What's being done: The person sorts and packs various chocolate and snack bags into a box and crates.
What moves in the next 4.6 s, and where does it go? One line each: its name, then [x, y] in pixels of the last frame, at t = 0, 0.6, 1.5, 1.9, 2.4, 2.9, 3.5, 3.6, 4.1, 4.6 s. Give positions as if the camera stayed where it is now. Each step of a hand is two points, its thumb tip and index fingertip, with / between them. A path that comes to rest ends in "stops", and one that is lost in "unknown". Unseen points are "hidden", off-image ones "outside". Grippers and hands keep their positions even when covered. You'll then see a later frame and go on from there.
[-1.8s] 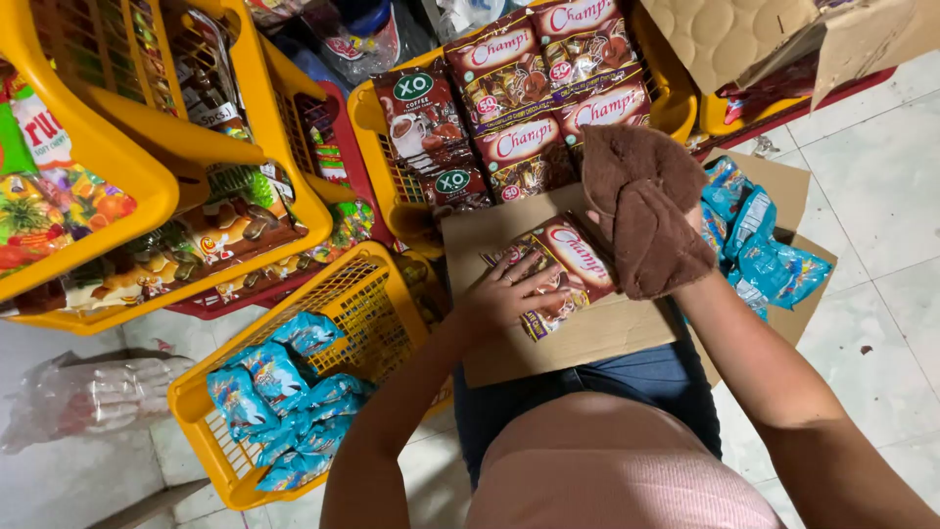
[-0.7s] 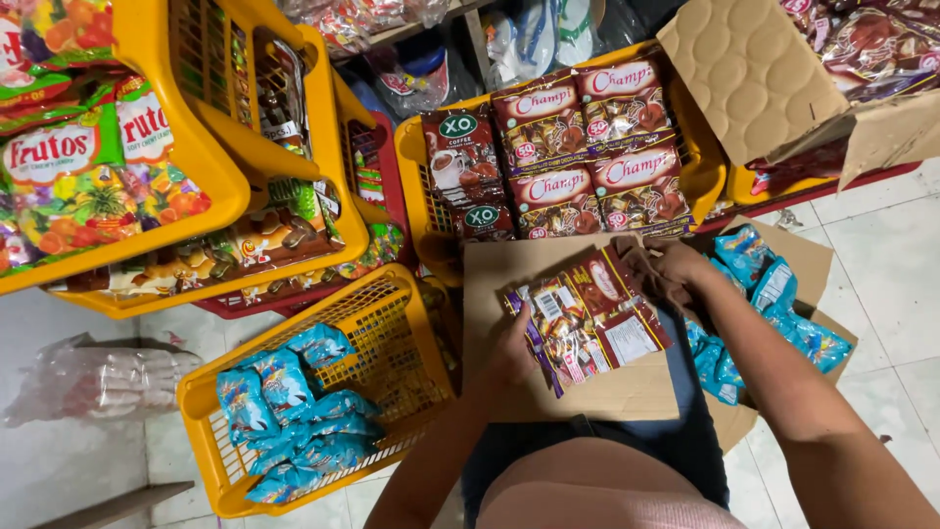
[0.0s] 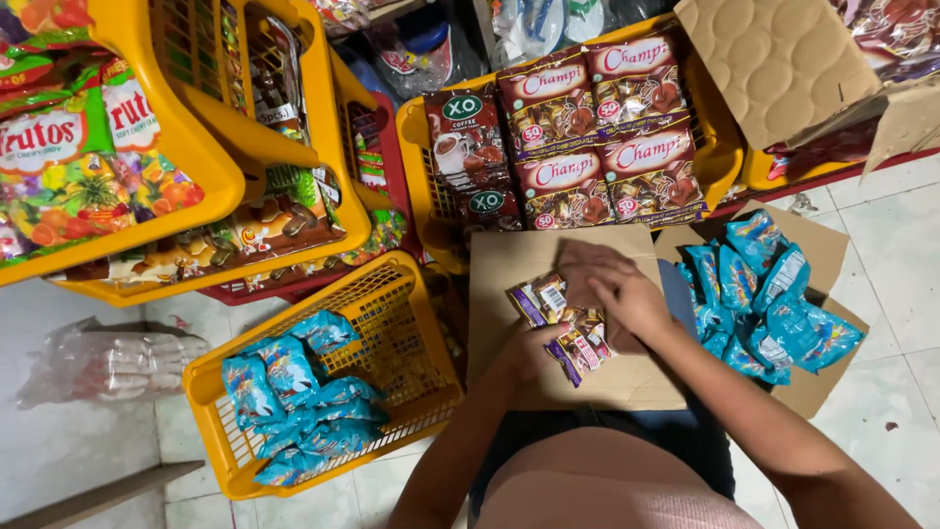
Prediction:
Champi chocolate candy bag: [570, 317] [569, 324] [583, 310] [569, 306] [565, 309] [584, 292] [586, 285] [586, 288] [577, 284] [578, 283]
brown cloth: [595, 279] [592, 277] [549, 297] [603, 269] [589, 289] [558, 297] [549, 289] [549, 285] [571, 282] [552, 298]
left hand: [564, 324]/[568, 316] [524, 302]/[550, 301] [517, 301]/[547, 299] [566, 342]/[562, 329] [562, 349]/[558, 333] [565, 359]/[551, 331] [569, 360]/[552, 327] [569, 357]/[555, 327] [560, 349]/[540, 308] [555, 344]/[543, 314]
right hand: [589, 287]/[587, 273] [581, 286]/[582, 275] [548, 307]/[542, 291] [600, 263]/[601, 251] [572, 294]/[570, 279] [551, 314]/[541, 292] [539, 305]/[529, 288] [534, 296]/[526, 280] [570, 301]/[559, 280] [552, 314]/[542, 291]

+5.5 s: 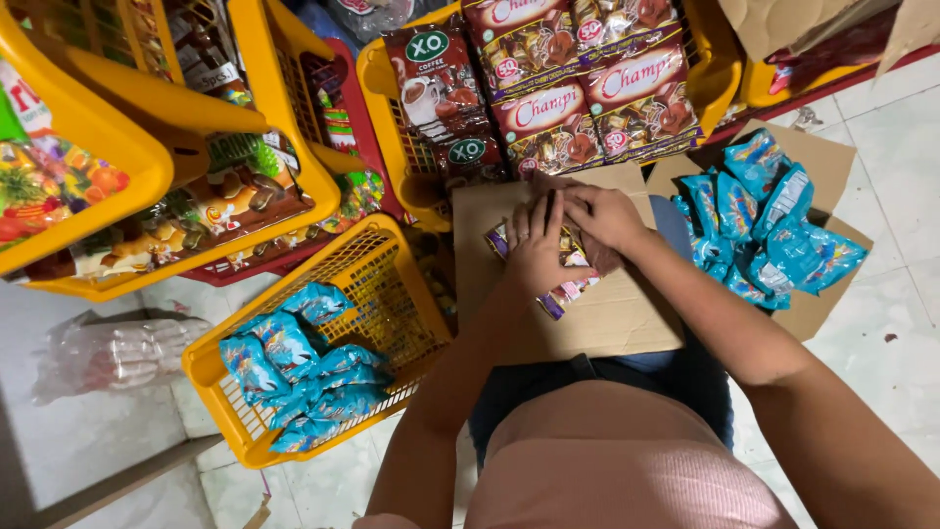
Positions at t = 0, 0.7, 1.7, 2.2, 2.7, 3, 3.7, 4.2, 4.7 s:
Champi chocolate candy bag: [561, 250] [561, 248] [559, 248] [556, 242] [561, 235] [575, 216] [571, 224] [566, 252] [564, 253]
brown cloth: [585, 220] [579, 207] [571, 248] [574, 252] [545, 250] [575, 229] [639, 188] [596, 205] [588, 231]
left hand: [590, 272]/[555, 195] [592, 283]/[550, 196] [588, 301]/[551, 246] [585, 305]/[540, 242] [538, 279]/[494, 245] [542, 282]/[512, 248] [563, 221]/[561, 198] [536, 235]/[551, 226] [538, 235]/[552, 220]
right hand: [563, 206]/[564, 194] [560, 204]/[555, 191] [574, 258]/[569, 243] [570, 274]/[558, 245] [551, 269]/[545, 254] [557, 237]/[552, 219] [659, 162]/[627, 165] [584, 218]/[583, 201] [571, 234]/[566, 215]

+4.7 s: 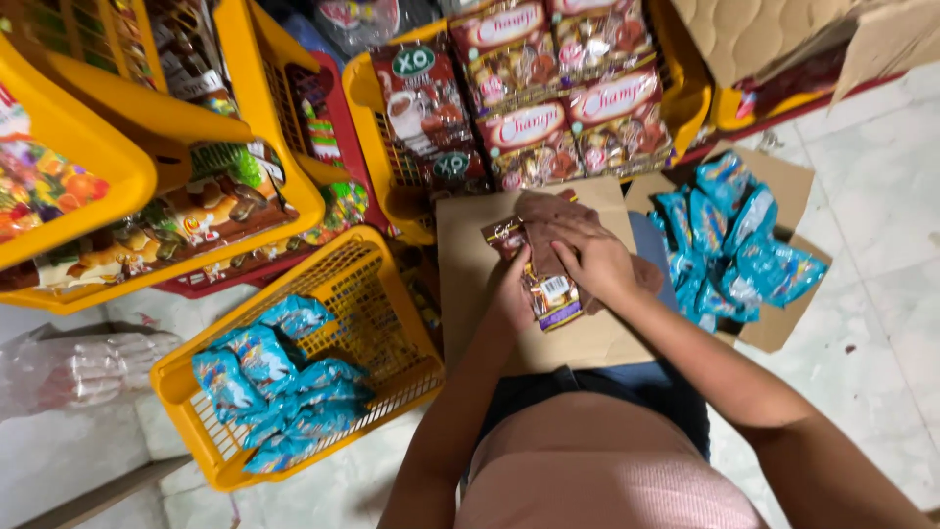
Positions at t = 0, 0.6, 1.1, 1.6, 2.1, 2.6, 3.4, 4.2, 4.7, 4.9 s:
Champi chocolate candy bag: [546, 264] [621, 220] [624, 237] [616, 233] [623, 235] [614, 232] [540, 255] [528, 195] [519, 207] [510, 225]
brown cloth: [570, 242] [635, 112] hidden hidden hidden hidden [578, 174] [626, 255] [547, 292] [558, 220]
left hand: [522, 246]/[535, 233] [648, 319]/[611, 238] [657, 337]/[635, 272] [656, 338]/[636, 278] [651, 337]/[631, 267] [647, 330]/[644, 268] [554, 291]/[553, 255] [473, 241]/[473, 200] [480, 277]/[483, 240] [491, 296]/[482, 263]
right hand: [554, 246]/[549, 227] [624, 248]/[635, 193] [642, 235]/[597, 217] [630, 253]/[599, 229] [615, 276]/[597, 238] [642, 243]/[603, 220] [579, 250]/[575, 195] [626, 179]/[605, 157] [564, 302]/[551, 284] [579, 258]/[572, 206]

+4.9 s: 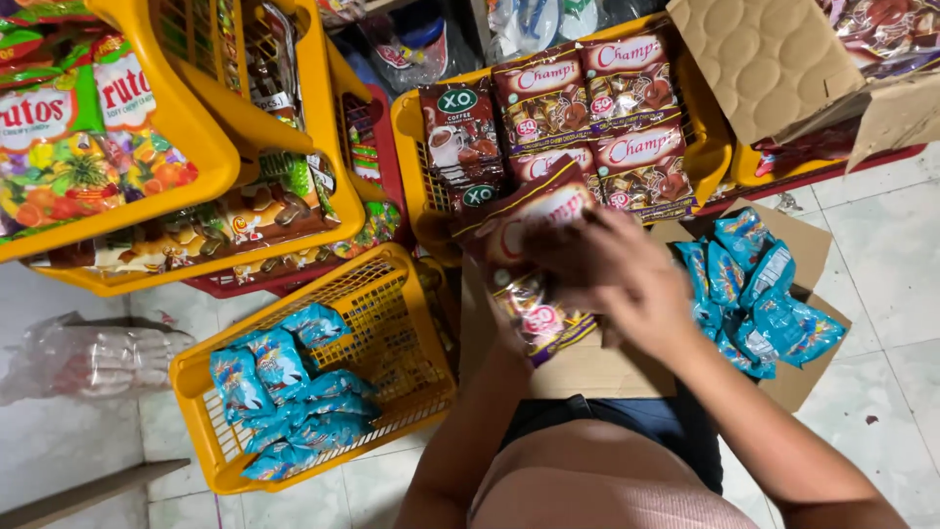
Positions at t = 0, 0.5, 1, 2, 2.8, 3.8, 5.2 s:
Champi chocolate candy bag: [529, 262] [533, 264] [539, 281] [527, 256] [532, 242] [568, 259] [585, 310]
brown cloth: [576, 257] [580, 236] [549, 264] [640, 250] [550, 301] [656, 301] [682, 319]
left hand: [506, 328]/[500, 295] [535, 340]/[516, 306] [532, 330]/[507, 296] [511, 311]/[500, 272] [479, 319]/[479, 286] [531, 274]/[535, 248] [564, 345]/[562, 320]
right hand: [593, 294]/[590, 245] [573, 264]/[568, 222] [545, 283]/[531, 242] [659, 208]/[652, 196] [581, 325]/[543, 321] [625, 269]/[614, 253] [644, 273]/[653, 256]

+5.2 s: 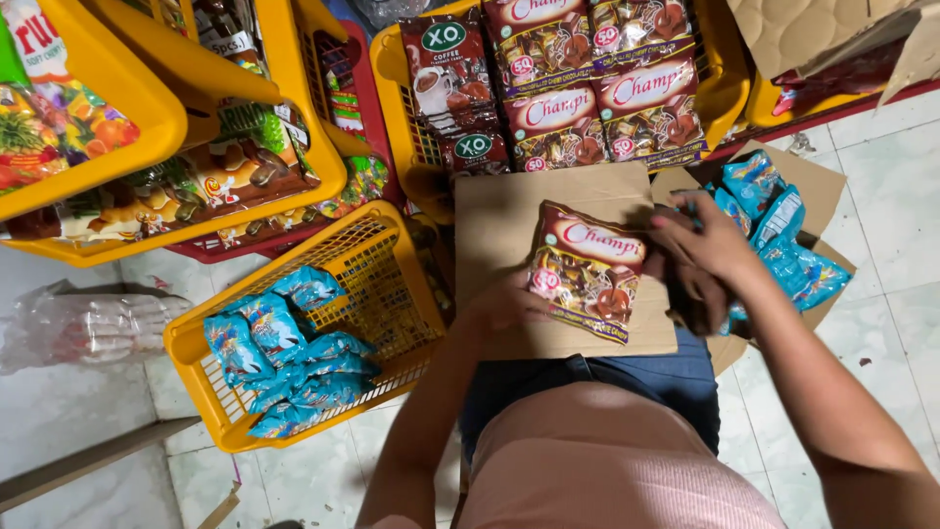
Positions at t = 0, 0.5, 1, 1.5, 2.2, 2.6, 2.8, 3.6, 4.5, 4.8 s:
Champi chocolate candy bag: [587, 270] [574, 251] [569, 253] [579, 242] [572, 242] [562, 248] [561, 245] [562, 239] [559, 244] [550, 253]
brown cloth: [690, 279] [622, 251] [604, 223] [579, 249] [566, 237] [589, 211] [602, 215] [603, 210] [627, 244] [590, 245]
left hand: [564, 308]/[563, 281] [546, 277]/[552, 271] [553, 285]/[556, 275] [572, 298]/[579, 298] [553, 297]/[553, 295] [552, 297]/[552, 291] [556, 299]/[556, 294] [559, 307]/[560, 303] stops
right hand: [651, 230]/[662, 211] [577, 238]/[584, 205] [556, 242]/[548, 221] [548, 260]/[538, 242] [541, 245]/[534, 225] [555, 218]/[548, 203] [572, 198]/[570, 190] [588, 216]/[582, 208] [593, 194]/[596, 161] [583, 203]/[585, 146]

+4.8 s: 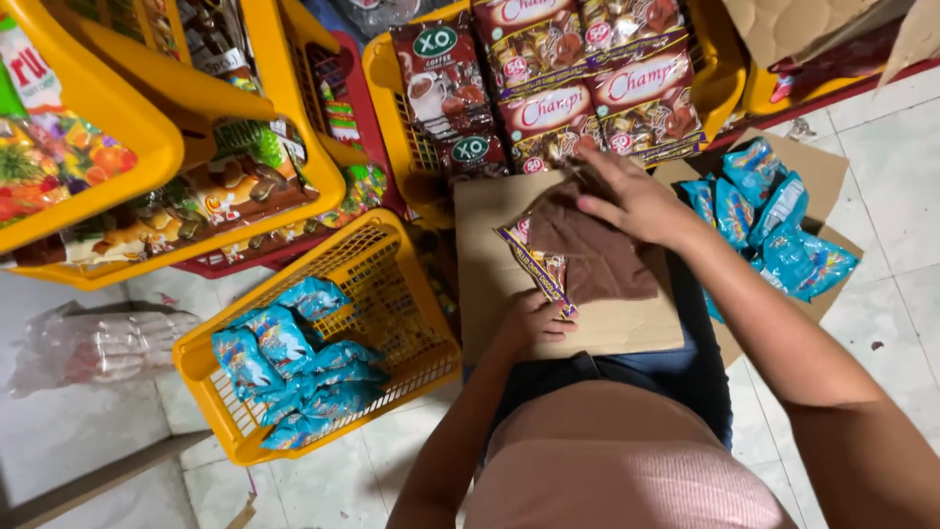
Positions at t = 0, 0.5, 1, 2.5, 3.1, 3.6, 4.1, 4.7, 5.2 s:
Champi chocolate candy bag: [551, 253] [572, 238] [584, 233] [583, 236] [568, 227] [580, 232] [607, 220] [618, 202] [632, 106]
brown cloth: [590, 247] [551, 268] [541, 251] [552, 244] [619, 307] [625, 316] stops
left hand: [559, 303]/[566, 303] [550, 304]/[554, 292] [557, 309]/[562, 297] [556, 300]/[560, 300] [536, 264]/[544, 261] [601, 260]/[606, 245] [603, 299]/[607, 307] [575, 223]/[572, 203] [609, 141]/[581, 112]
right hand: [581, 204]/[582, 146] [547, 285]/[531, 253] [533, 272]/[521, 247] [551, 259]/[551, 243] [630, 280]/[621, 267] [650, 208]/[616, 233] [647, 203]/[637, 186] [666, 187]/[650, 182] [662, 125]/[696, 67]

